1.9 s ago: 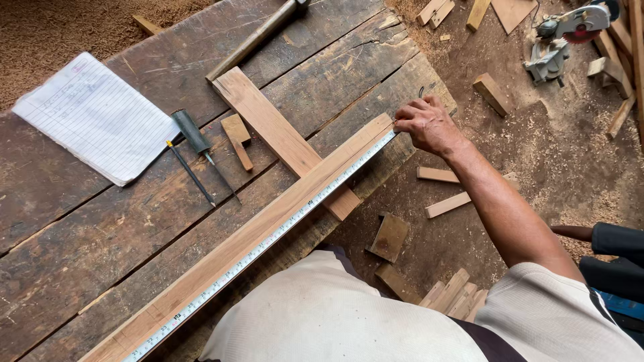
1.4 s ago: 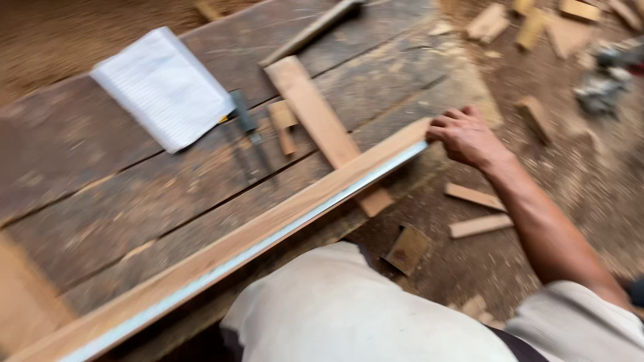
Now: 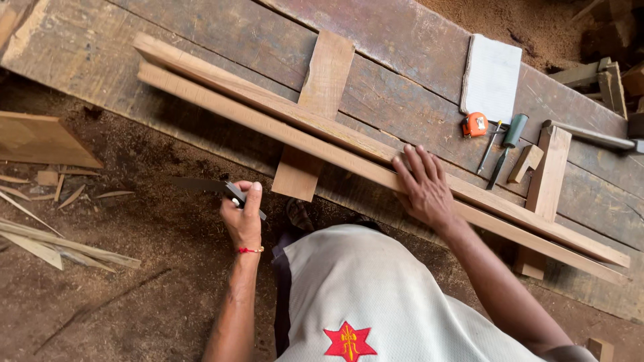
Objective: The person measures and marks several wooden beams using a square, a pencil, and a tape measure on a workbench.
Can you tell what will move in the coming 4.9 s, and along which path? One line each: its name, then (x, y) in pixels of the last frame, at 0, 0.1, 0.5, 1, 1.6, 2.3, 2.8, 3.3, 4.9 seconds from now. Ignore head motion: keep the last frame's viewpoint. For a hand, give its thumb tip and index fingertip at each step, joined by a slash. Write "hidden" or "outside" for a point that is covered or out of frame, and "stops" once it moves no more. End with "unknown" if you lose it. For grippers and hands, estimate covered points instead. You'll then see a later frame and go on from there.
long wooden beam: (374, 172) (370, 177) (362, 182) (365, 166) (558, 287) (414, 246) (396, 208) (382, 197) (393, 188)
black metal try square: (223, 188) (225, 184) (214, 223) (259, 252) (245, 283) (192, 210) (171, 146) (192, 137) hidden
black pencil with white end: (235, 201) (237, 198) (224, 232) (268, 262) (259, 291) (216, 216) (192, 160) (207, 158) hidden
left hand: (256, 184)/(255, 191) (257, 182)/(255, 188) (242, 213)/(244, 219) (288, 247)/(288, 251) (278, 275)/(257, 265) (239, 208)/(201, 195) (214, 141)/(174, 128) (193, 119)/(206, 126) unknown
right hand: (398, 197)/(399, 160) (404, 207)/(394, 176) (389, 216)/(394, 172) (442, 274)/(455, 228) (624, 317)/outside (473, 261)/(468, 249) (462, 216)/(447, 221) (470, 212)/(449, 216) (464, 223)/(459, 232)

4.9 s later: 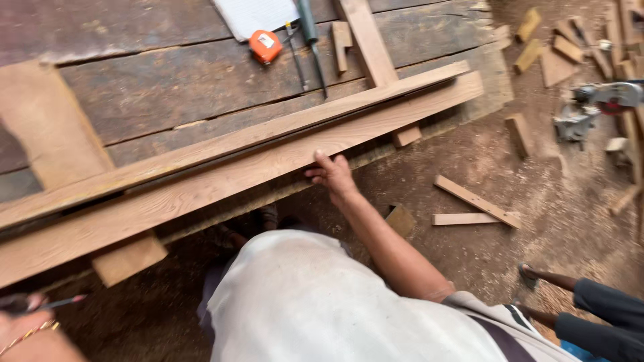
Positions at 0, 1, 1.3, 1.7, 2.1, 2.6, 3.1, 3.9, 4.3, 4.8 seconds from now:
long wooden beam: (236, 171) (185, 223) (199, 202) (288, 161) stops
black metal try square: hidden (78, 318) (65, 271) (36, 247) (11, 241) (20, 244) (21, 243) (24, 242) (26, 245) (5, 252)
black pencil with white end: hidden (115, 304) outside outside outside outside outside outside outside outside
right hand: (318, 150)/(325, 158) (120, 308)/(105, 287) (103, 257)/(101, 241) (59, 212)/(52, 200) (38, 219)/(30, 193) (74, 221)/(19, 220) (79, 219)/(15, 222) (83, 221)/(17, 222) (81, 222)/(21, 223) (61, 226)/(6, 228)

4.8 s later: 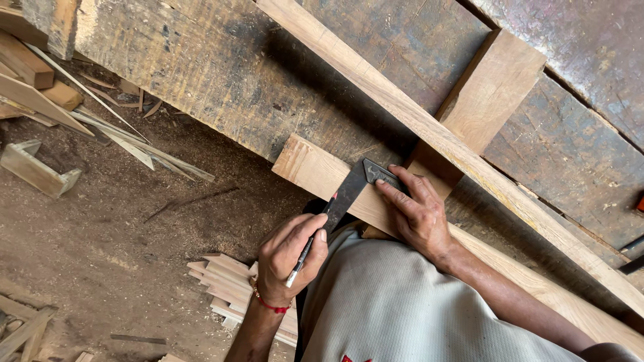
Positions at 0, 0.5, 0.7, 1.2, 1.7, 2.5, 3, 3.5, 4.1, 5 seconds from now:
black metal try square: (353, 184) (349, 179) (349, 178) (349, 179) (347, 200) (487, 323) (536, 312) (537, 286) (560, 302) (555, 302)
black pencil with white end: (312, 239) (316, 225) (315, 218) (310, 225) (278, 266) (444, 320) (533, 339) (519, 311) outside (583, 345)
left hand: (321, 232)/(318, 214) (324, 217)/(323, 199) (324, 211)/(322, 194) (319, 216)/(319, 203) (289, 248)/(303, 243) (454, 338)/(456, 314) (530, 329)/(570, 300) (539, 278)/(577, 279) (530, 312)/(572, 294) (523, 307)/(570, 293)
right hand: (396, 204)/(380, 182) (392, 201)/(373, 178) (393, 203)/(373, 178) (392, 202)/(372, 179) (388, 213)/(387, 204) (474, 346)/(462, 335) (530, 337)/(515, 328) (512, 315)/(496, 305) (590, 341)/(580, 331) (575, 314)/(584, 310)

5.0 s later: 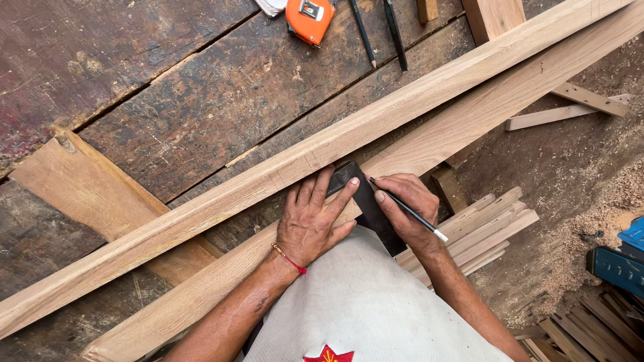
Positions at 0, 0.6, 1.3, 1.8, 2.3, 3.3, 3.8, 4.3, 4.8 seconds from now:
black metal try square: (363, 195) (366, 200) (388, 184) (387, 184) (388, 183) (496, 161) (638, 32) outside outside
black pencil with white end: (408, 209) (432, 243) (435, 194) (431, 193) (432, 196) outside outside outside outside
left hand: (355, 226)/(356, 182) (356, 230)/(357, 182) (374, 214)/(378, 166) (373, 212)/(379, 166) (375, 211)/(381, 164) (451, 156)/(479, 121) (596, 45)/(631, 5) (634, 50)/outside (629, 53)/outside
right hand: (376, 193)/(377, 181) (405, 227)/(403, 218) (407, 179)/(408, 166) (404, 180)/(404, 167) (401, 182)/(402, 168) outside outside outside outside

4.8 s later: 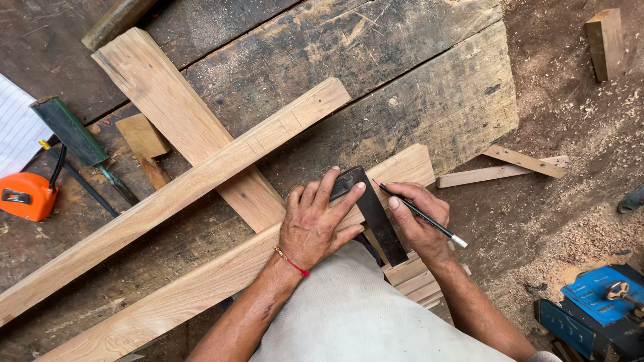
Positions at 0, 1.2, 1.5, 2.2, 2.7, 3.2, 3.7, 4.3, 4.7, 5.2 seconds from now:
long wooden beam: (166, 310) (166, 310) (166, 310) (166, 310) (166, 310) (164, 285) (145, 308) stops
black metal try square: (371, 205) (381, 204) (391, 193) (392, 193) (392, 196) (482, 167) (379, 208) (383, 226) stops
black pencil with white end: (421, 213) (448, 215) (440, 204) (435, 209) (426, 233) (491, 233) (418, 265) (450, 255) (435, 248) (430, 243)
left hand: (361, 235)/(362, 188) (371, 233)/(370, 182) (379, 223)/(383, 174) (376, 218)/(384, 173) (377, 221)/(383, 175) (333, 232)/(360, 186) (363, 250)/(354, 193) (345, 228)/(377, 210) stops
right hand: (393, 200)/(391, 186) (420, 203)/(418, 190) (413, 189)/(413, 174) (406, 190)/(406, 176) (411, 219)/(407, 207) (468, 208)/(461, 204) (397, 245)/(389, 241) (429, 231)/(425, 213) (407, 226)/(407, 213) (403, 227)/(402, 213)

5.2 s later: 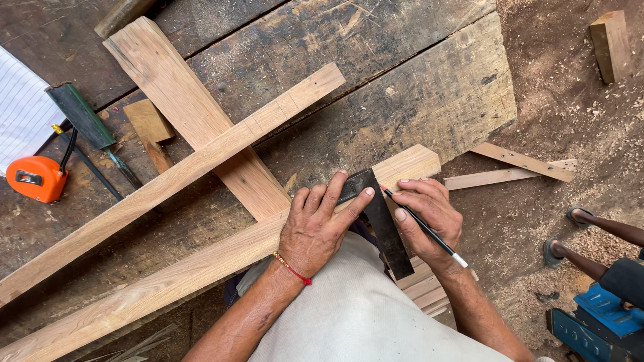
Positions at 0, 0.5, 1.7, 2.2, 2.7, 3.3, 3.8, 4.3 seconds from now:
black metal try square: (378, 208) (383, 208) (399, 199) (387, 202) (227, 278) (105, 338) (81, 356) (84, 354)
black pencil with white end: (424, 226) (454, 224) (451, 219) (428, 250) (289, 306) outside outside outside
left hand: (341, 213)/(372, 191) (363, 215)/(378, 188) (378, 204)/(391, 179) (362, 216)/(373, 186) (192, 306)/(185, 284) outside/(45, 352) (78, 361)/(67, 344) (78, 356)/(70, 342)
right hand: (397, 211)/(396, 197) (429, 206)/(429, 193) (423, 205)/(422, 194) (399, 227)/(395, 219) (259, 290)/(264, 290) (150, 355)/(160, 348) outside/(111, 346) (99, 354)/(100, 344)

